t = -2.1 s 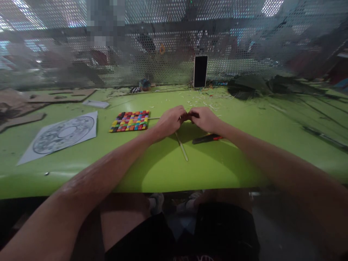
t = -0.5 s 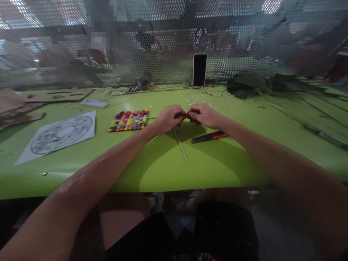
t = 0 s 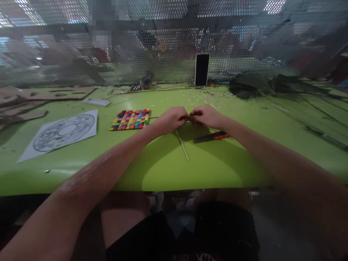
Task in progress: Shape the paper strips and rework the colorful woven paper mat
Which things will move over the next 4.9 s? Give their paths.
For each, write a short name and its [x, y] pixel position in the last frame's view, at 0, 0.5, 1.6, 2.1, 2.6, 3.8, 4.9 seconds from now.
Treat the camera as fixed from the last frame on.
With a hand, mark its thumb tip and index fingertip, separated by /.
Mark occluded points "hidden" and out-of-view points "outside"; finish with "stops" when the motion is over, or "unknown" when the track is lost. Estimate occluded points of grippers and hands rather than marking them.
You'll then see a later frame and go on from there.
small yellow-green paper piece: [189, 115] hidden [189, 110] [190, 109] [191, 108] [190, 112] hidden
left hand: [186, 119]/[186, 122] [184, 124]/[184, 125] [187, 111]/[187, 118] [186, 111]/[185, 111] [192, 114]/[191, 112] [189, 114]/[188, 119] [184, 102]/[180, 109]
right hand: [188, 119]/[193, 123] [186, 124]/[190, 126] [191, 112]/[191, 115] [193, 108]/[189, 112] [189, 109]/[195, 113] [187, 115]/[192, 117] [179, 145]/[186, 149]

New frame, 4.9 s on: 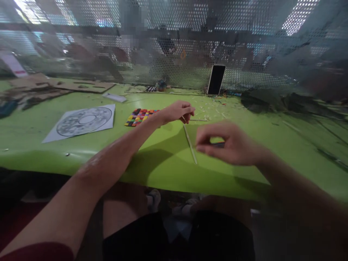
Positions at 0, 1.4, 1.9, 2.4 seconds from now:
long pale paper strip: [190, 144] [190, 144] [190, 144] [172, 142]
left hand: [198, 109]/[193, 115] [190, 128]/[191, 129] [189, 127]/[181, 127] [180, 126]/[176, 123]
right hand: [195, 149]/[199, 153] [202, 125]/[197, 126] [214, 143]/[214, 141] unknown

